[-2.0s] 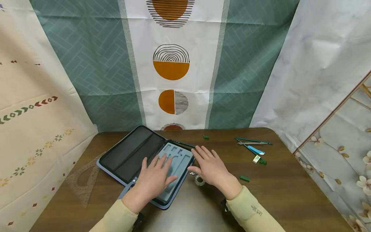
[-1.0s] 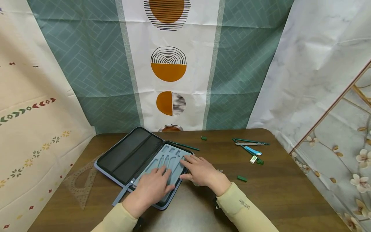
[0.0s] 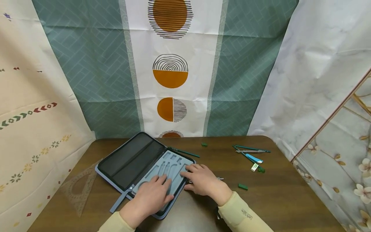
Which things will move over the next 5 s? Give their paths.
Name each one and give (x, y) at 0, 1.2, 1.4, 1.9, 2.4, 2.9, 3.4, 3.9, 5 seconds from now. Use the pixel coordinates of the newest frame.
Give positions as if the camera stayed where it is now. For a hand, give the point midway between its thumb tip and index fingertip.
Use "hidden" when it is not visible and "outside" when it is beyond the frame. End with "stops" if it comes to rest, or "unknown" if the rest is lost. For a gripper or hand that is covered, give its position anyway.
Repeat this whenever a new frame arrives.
blue zippered drafting case: (146, 173) (149, 171) (149, 172) (149, 171) (151, 171) (159, 168) (165, 165) (169, 162) (168, 163)
dark green pencil: (185, 152) (185, 152) (183, 152) (186, 152) (204, 149) stops
left hand: (170, 189) (170, 191) (169, 190) (170, 191) (169, 191) (168, 193) (166, 194) (163, 192) (159, 192)
right hand: (181, 181) (185, 171) (184, 166) (185, 166) (188, 168) (192, 176) (195, 182) (197, 184) (190, 186)

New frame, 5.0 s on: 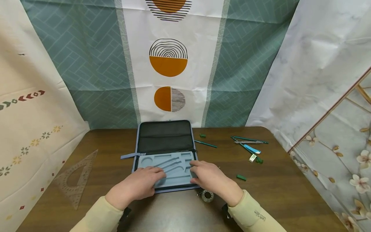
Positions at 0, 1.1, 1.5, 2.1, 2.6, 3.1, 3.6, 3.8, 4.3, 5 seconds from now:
silver drawing compass: (203, 182) (203, 182) (203, 182) (203, 182) (203, 182) (203, 182) (203, 182) (203, 182) (220, 183) (218, 183)
left hand: (157, 184) (164, 181) (158, 179) (150, 179) (146, 180) (145, 180) unknown
right hand: (189, 179) (195, 179) (195, 179) (191, 177) (191, 177) (190, 177) (201, 168) (207, 167) (213, 174) (215, 174)

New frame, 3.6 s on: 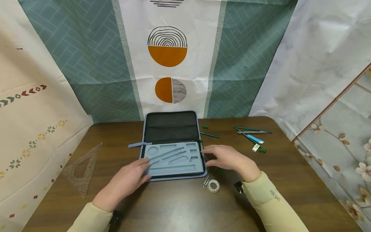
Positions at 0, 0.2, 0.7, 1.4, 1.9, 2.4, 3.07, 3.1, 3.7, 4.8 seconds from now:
silver drawing compass: (210, 175) (210, 175) (212, 172) (213, 172) (211, 172) (213, 171) (214, 171) (214, 171) (204, 154) (173, 151)
right hand: (203, 159) (208, 158) (215, 165) (217, 165) (218, 166) (219, 167) (223, 166) (223, 166) (213, 152) (181, 147)

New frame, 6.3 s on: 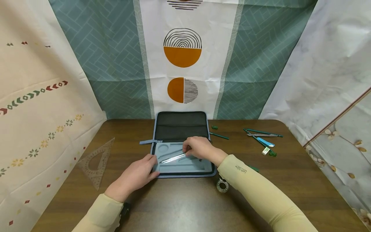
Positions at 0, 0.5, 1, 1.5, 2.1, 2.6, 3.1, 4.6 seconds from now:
small clear tape roll: (223, 186) (223, 186) (223, 186) (223, 186) (223, 186) (223, 186) (222, 186) (220, 174)
right hand: (183, 155) (191, 152) (200, 148) (212, 151) (218, 170) (218, 185) (218, 190) (217, 178)

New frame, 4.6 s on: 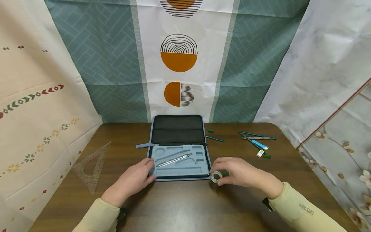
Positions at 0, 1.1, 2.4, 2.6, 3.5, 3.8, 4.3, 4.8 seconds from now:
small clear tape roll: (216, 177) (190, 154) (164, 153) (161, 152) stops
right hand: (213, 180) (185, 158) (159, 155) stops

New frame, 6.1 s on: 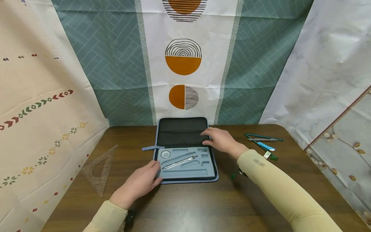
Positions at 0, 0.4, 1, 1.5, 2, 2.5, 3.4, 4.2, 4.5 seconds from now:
right hand: (201, 140) (209, 136) (213, 134) (214, 133) (213, 133) (214, 133) (214, 132) (212, 141) (211, 142)

